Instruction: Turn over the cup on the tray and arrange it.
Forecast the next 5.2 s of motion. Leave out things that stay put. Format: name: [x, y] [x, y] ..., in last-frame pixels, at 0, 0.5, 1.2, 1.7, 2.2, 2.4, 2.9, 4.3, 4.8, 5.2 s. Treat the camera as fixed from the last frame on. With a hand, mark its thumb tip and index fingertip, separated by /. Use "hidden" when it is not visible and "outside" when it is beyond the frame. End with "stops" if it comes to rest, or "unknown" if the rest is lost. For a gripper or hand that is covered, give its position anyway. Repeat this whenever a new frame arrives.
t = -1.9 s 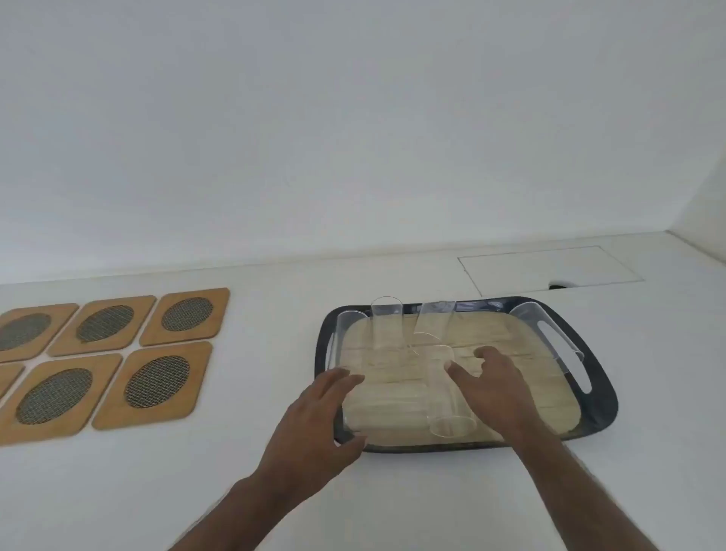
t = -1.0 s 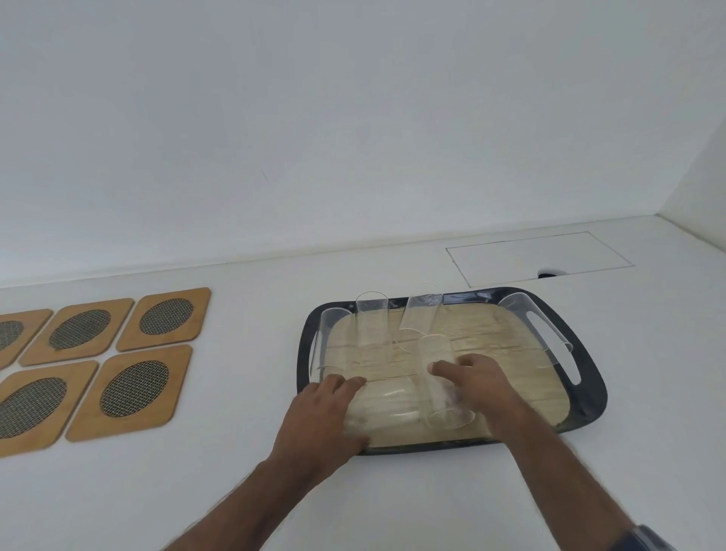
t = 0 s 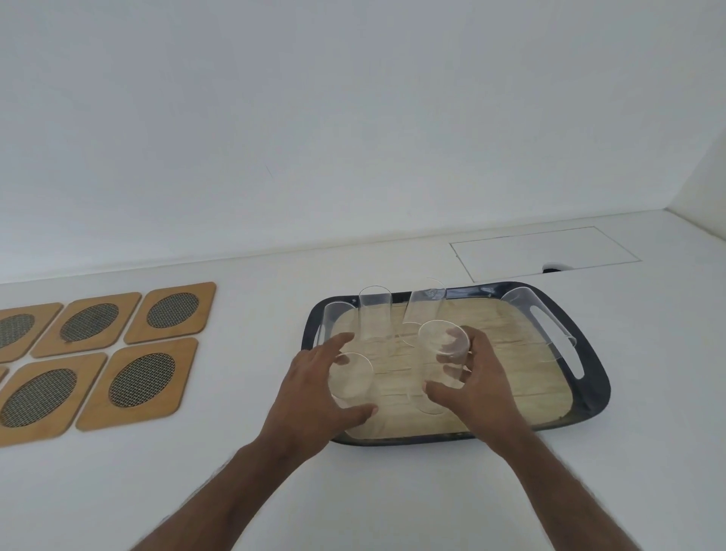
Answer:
clear drinking glass: [438, 364] [412, 372] stops
clear drinking glass: [424, 306] [424, 306] [424, 306] [424, 306] [428, 311] [445, 294] [456, 291] [450, 278] stops
clear drinking glass: [375, 312] [375, 312] [375, 312] [375, 312] [375, 312] [375, 312] [375, 312] [383, 311] [383, 290] [395, 276]
left hand: [376, 414]/[357, 337] [379, 413]/[352, 342] [324, 390]/[328, 340] [348, 340]/[324, 318] [357, 340]/[329, 316] [360, 341]/[332, 318] stops
right hand: [422, 389]/[444, 336] [398, 406]/[416, 348] [446, 354]/[446, 331] [424, 292]/[438, 311] [415, 301]/[430, 305] [432, 297]/[451, 288] [438, 309]/[461, 290] [375, 327]/[395, 332] [381, 301]/[406, 280] [378, 279]/[397, 259]

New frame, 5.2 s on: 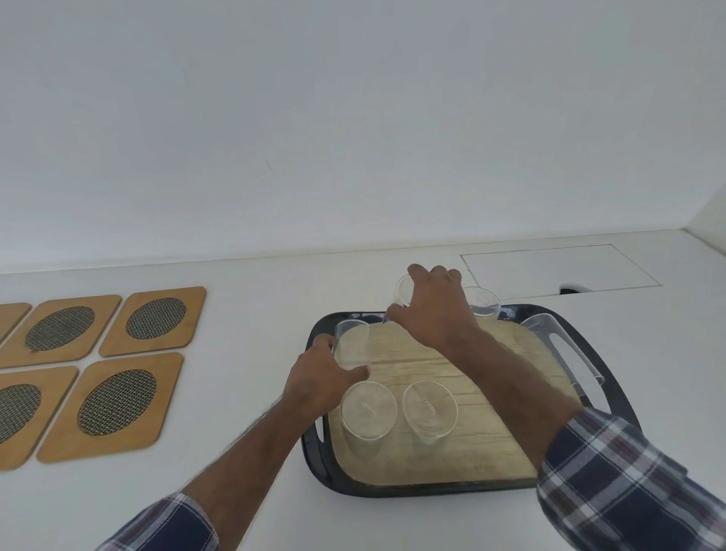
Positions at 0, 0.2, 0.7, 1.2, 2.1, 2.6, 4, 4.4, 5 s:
clear drinking glass: [352, 345] [352, 345] [352, 346] [356, 345] [338, 334] [349, 323] [357, 334] stops
clear drinking glass: [563, 350] [563, 350] [563, 350] [563, 350] [563, 350] [561, 351] [531, 370] [525, 371] [482, 377]
left hand: [368, 367]/[337, 341] [368, 368]/[337, 342] [371, 368]/[339, 343] [372, 368]/[333, 331] [341, 332]/[332, 324] [366, 327]/[350, 291] [379, 346]/[373, 308] [379, 348]/[374, 311] [383, 347]/[343, 300]
right hand: [392, 302]/[412, 279] [390, 303]/[411, 289] [389, 311]/[407, 296] [393, 273]/[427, 237] [485, 288]/[511, 270] [519, 349]/[541, 331] [502, 369]/[550, 317] [483, 390]/[561, 330] [450, 402]/[500, 336]

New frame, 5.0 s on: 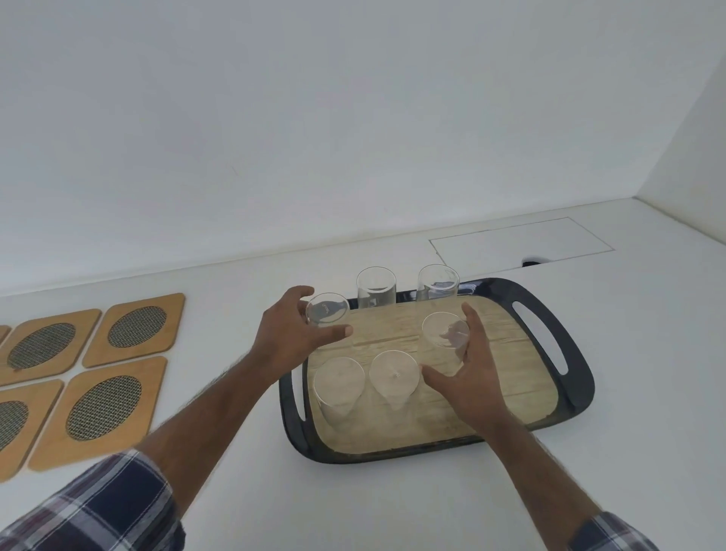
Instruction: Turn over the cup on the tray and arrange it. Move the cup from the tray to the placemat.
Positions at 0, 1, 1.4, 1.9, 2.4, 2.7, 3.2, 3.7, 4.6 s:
clear drinking glass: [340, 392] [341, 397] [325, 394] [230, 399] outside outside outside outside outside
clear drinking glass: [395, 384] [398, 386] [397, 387] [363, 371] [183, 388] [80, 399] outside outside outside
left hand: [351, 326]/[313, 288] [359, 436]/[337, 368] [352, 428]/[323, 372] [269, 427]/[226, 371] [54, 479]/outside outside outside outside outside
right hand: [419, 372]/[459, 305] [386, 429]/[422, 378] [367, 423]/[404, 368] [330, 407]/[361, 367] [142, 436]/[182, 374] [41, 448]/[56, 396] outside outside outside

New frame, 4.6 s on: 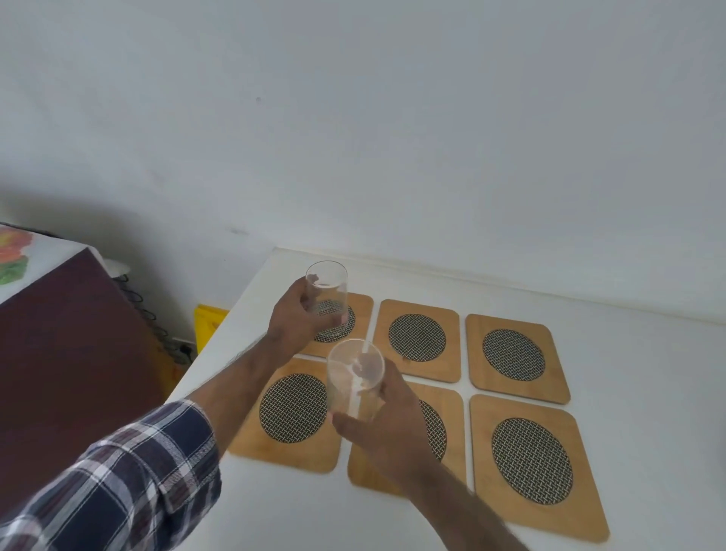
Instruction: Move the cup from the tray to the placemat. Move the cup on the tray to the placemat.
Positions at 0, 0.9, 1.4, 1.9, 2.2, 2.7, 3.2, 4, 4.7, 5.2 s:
clear drinking glass: [354, 381] [290, 383] stops
clear drinking glass: outside outside outside outside outside outside outside outside outside [517, 480]
left hand: [348, 319]/[321, 280] [239, 340]/[240, 319] [250, 478]/[236, 459] outside outside outside outside outside outside [560, 523]/[518, 472]
right hand: [330, 416]/[353, 360] [263, 424]/[296, 362] [410, 481]/[436, 426] outside outside outside outside outside outside outside

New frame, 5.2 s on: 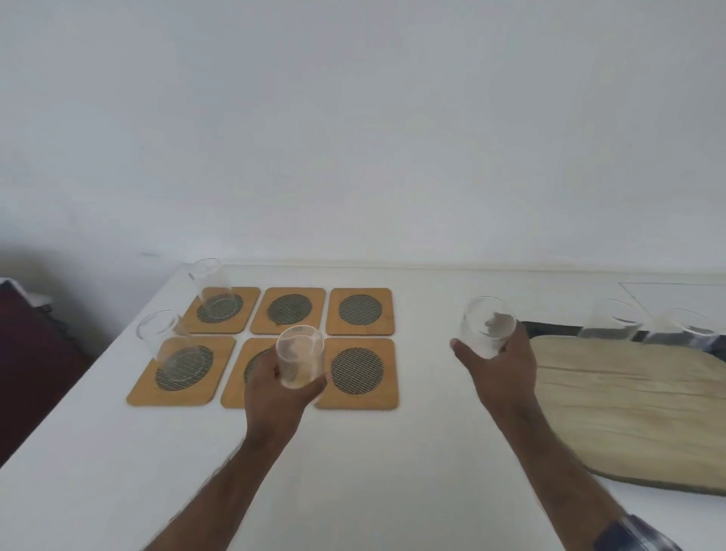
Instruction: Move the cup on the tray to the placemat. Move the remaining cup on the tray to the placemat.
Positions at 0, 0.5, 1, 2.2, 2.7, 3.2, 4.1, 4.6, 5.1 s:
clear drinking glass: [682, 334] [682, 334] [682, 334] [682, 334] [682, 334] [682, 334] [682, 334] [684, 334] [713, 355]
clear drinking glass: [301, 357] [258, 351] stops
clear drinking glass: [485, 326] [341, 318] [306, 296] [286, 289] stops
left hand: [331, 379]/[302, 352] [282, 366]/[257, 337] [279, 369]/[256, 337] [274, 378]/[240, 344] [283, 400]/[251, 380] [460, 396]/[438, 372] [605, 365]/[577, 334] [615, 357]/[585, 318] [637, 350]/[588, 306]
right hand: [453, 344]/[488, 322] [317, 332]/[341, 302] [284, 307]/[308, 284] [284, 314]/[319, 294] [365, 357]/[385, 336] [544, 367]/[560, 353] [670, 344]/[722, 332] [648, 340]/[677, 332] [667, 362]/[702, 348]

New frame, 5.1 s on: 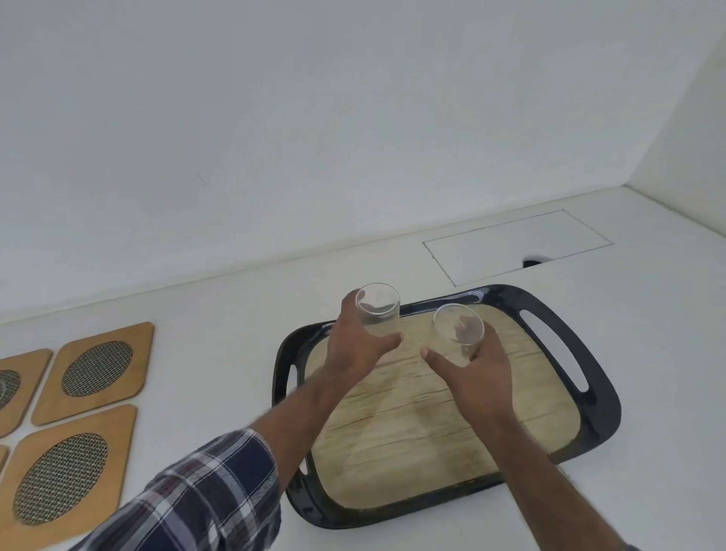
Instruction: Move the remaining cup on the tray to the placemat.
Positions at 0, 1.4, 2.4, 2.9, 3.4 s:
clear drinking glass: [455, 335] [135, 380] [51, 346] [51, 351] [39, 356]
clear drinking glass: [379, 312] outside [18, 460] [17, 460] outside
left hand: [406, 336]/[364, 292] [32, 471]/outside [59, 481]/[21, 449] [59, 478]/[21, 446] [52, 489]/outside
right hand: [422, 351]/[452, 324] [116, 401]/[159, 346] [35, 364]/[73, 326] [37, 370]/[74, 332] [64, 350]/[119, 328]

